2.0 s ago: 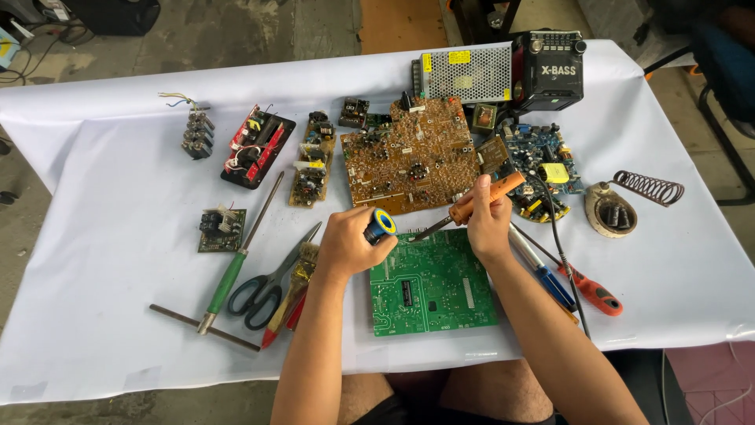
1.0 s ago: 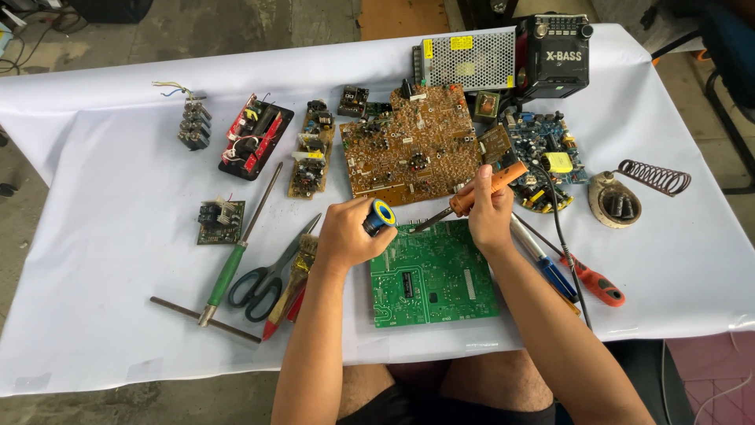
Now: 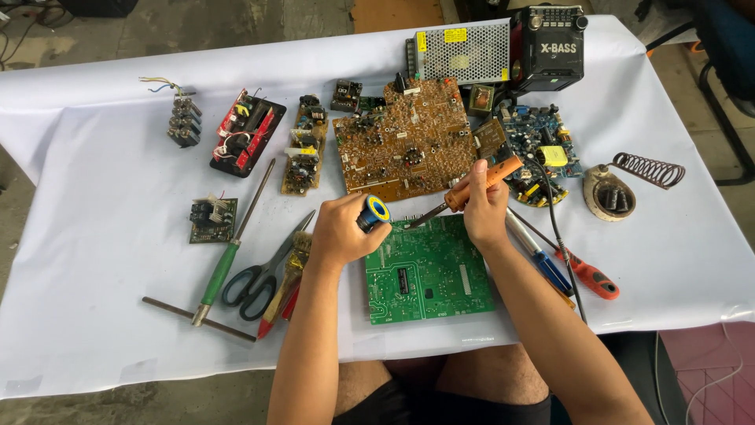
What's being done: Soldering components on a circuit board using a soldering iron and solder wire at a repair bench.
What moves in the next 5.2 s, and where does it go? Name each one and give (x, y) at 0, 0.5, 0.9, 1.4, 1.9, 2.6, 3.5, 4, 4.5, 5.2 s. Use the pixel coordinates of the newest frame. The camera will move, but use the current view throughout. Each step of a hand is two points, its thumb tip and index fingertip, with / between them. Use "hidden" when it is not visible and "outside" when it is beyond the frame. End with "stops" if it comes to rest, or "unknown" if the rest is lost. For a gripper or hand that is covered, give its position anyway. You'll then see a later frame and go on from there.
orange-handled soldering iron: (466, 189) (468, 188) (480, 184) stops
left hand: (386, 217)/(368, 225) (384, 215)/(369, 222) (392, 213)/(383, 215) (395, 220)/(382, 224) (394, 219)/(380, 224) (392, 218)/(379, 223) (391, 219)/(380, 221) (392, 218)/(378, 222) stops
right hand: (486, 165)/(458, 189) (492, 164)/(461, 186) (512, 163)/(474, 182) (513, 164)/(479, 184) (506, 160)/(478, 184) (508, 163)/(478, 186) (507, 162)/(478, 185) (507, 165)/(477, 186) (503, 165)/(474, 193) (504, 166)/(474, 194)

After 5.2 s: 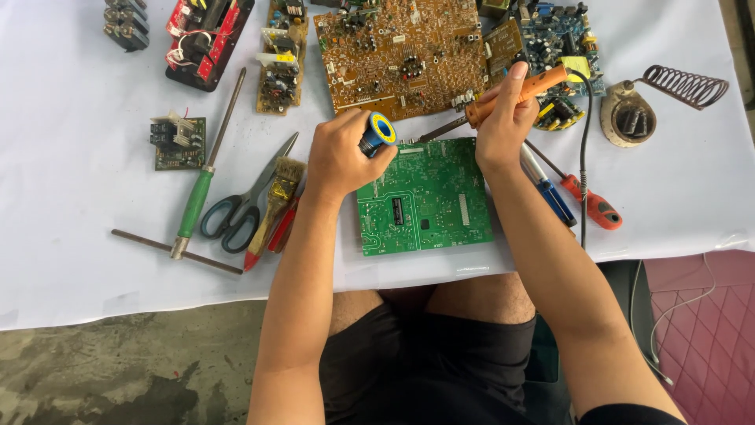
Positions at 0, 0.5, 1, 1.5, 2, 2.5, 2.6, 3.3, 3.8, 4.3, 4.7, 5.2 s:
orange-handled soldering iron: (492, 103) (493, 103) (509, 102) (526, 100) (549, 38) (494, 63) (482, 60) (486, 62) (490, 61) (492, 74) (478, 84) (477, 87)
blue and yellow solder wire spool: (377, 133) (378, 134) (391, 139) (390, 136) (387, 134) (364, 85) (360, 69) (418, 184) (414, 152) (370, 100) (387, 108) (382, 110)
large green circuit board: (423, 197) (423, 197) (423, 197) (423, 197) (423, 197) (423, 197) (423, 197) (426, 200) (428, 187) stops
left hand: (390, 142)/(366, 144) (391, 142)/(366, 145) (404, 149)/(384, 145) (406, 146)/(385, 144) (404, 142)/(384, 139) (388, 82)/(383, 90) (382, 62)/(378, 74) (436, 266)/(419, 173) (441, 224)/(418, 141) (391, 114)/(376, 109) (403, 120)/(387, 113) (394, 124)/(378, 116)
right hand: (522, 73)/(482, 109) (522, 74)/(482, 110) (542, 69)/(497, 108) (566, 66)/(520, 103) outside/(548, 33) (539, 50)/(484, 35) (518, 52)/(477, 25) (511, 55)/(484, 24) (519, 49)/(480, 32) (537, 38)/(474, 61) (521, 55)/(461, 71) (523, 57)/(465, 75)

